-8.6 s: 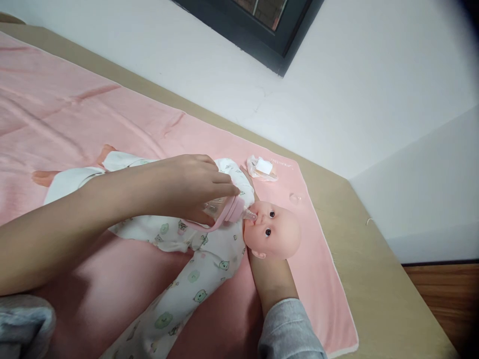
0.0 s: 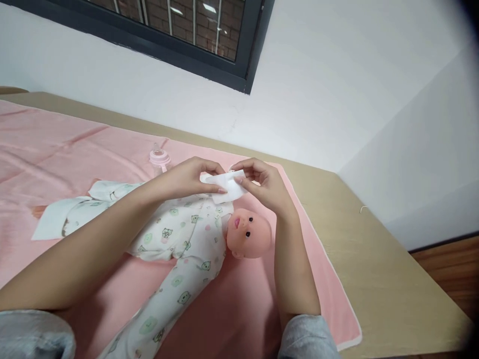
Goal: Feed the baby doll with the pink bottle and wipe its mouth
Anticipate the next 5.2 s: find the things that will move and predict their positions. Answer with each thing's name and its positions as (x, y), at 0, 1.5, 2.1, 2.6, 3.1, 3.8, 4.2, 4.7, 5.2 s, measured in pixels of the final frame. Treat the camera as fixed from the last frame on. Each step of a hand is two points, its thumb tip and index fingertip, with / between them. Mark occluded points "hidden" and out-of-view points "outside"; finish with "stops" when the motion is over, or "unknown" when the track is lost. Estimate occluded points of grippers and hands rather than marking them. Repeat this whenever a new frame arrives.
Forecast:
white wipe: (227, 185) (221, 194) (230, 223) (234, 223) (233, 222) (235, 216) (237, 212) (238, 211) (241, 214)
left hand: (228, 192)/(227, 184) (226, 202)/(226, 202) (230, 224)/(224, 227) (226, 223)/(218, 228) (225, 219)/(226, 227) (226, 213)/(231, 220) (223, 211)/(234, 220) (221, 210)/(236, 219) (222, 212)/(238, 222)
right hand: (236, 178)/(232, 171) (235, 189)/(238, 159) (243, 191)/(243, 186) (242, 193)/(242, 191) stops

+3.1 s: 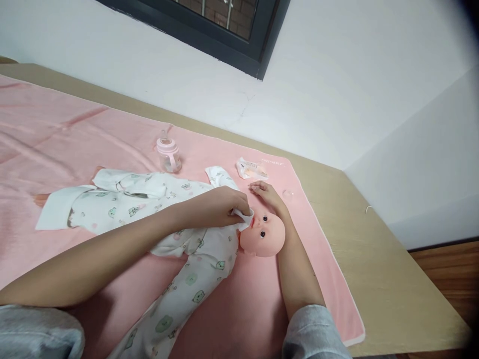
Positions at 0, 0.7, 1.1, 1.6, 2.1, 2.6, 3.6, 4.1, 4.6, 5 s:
white wipe: (245, 218) (246, 212) (248, 208) (249, 207) (253, 210) (253, 210) (248, 217) (249, 216) (248, 211) (249, 207)
left hand: (239, 217)/(241, 225) (239, 210)/(245, 217) (237, 207)/(247, 217) (233, 206)/(249, 216) (237, 209)/(253, 220) (237, 209)/(252, 220) (236, 218)/(241, 230) (240, 219)/(241, 228) (241, 217)/(242, 222) (243, 213)/(241, 218)

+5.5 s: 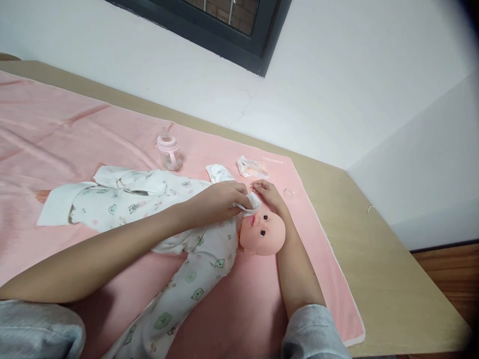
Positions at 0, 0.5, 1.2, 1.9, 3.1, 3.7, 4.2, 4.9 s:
white wipe: (251, 203) (253, 203) (254, 209) (251, 201) (248, 217) (247, 210) (249, 205) (251, 201)
left hand: (238, 206)/(247, 215) (241, 205)/(249, 215) (242, 210)/(248, 222) (245, 206)/(252, 212) (236, 217)/(247, 229) (235, 210)/(247, 221) (242, 208)/(250, 212) (240, 203)/(253, 211)

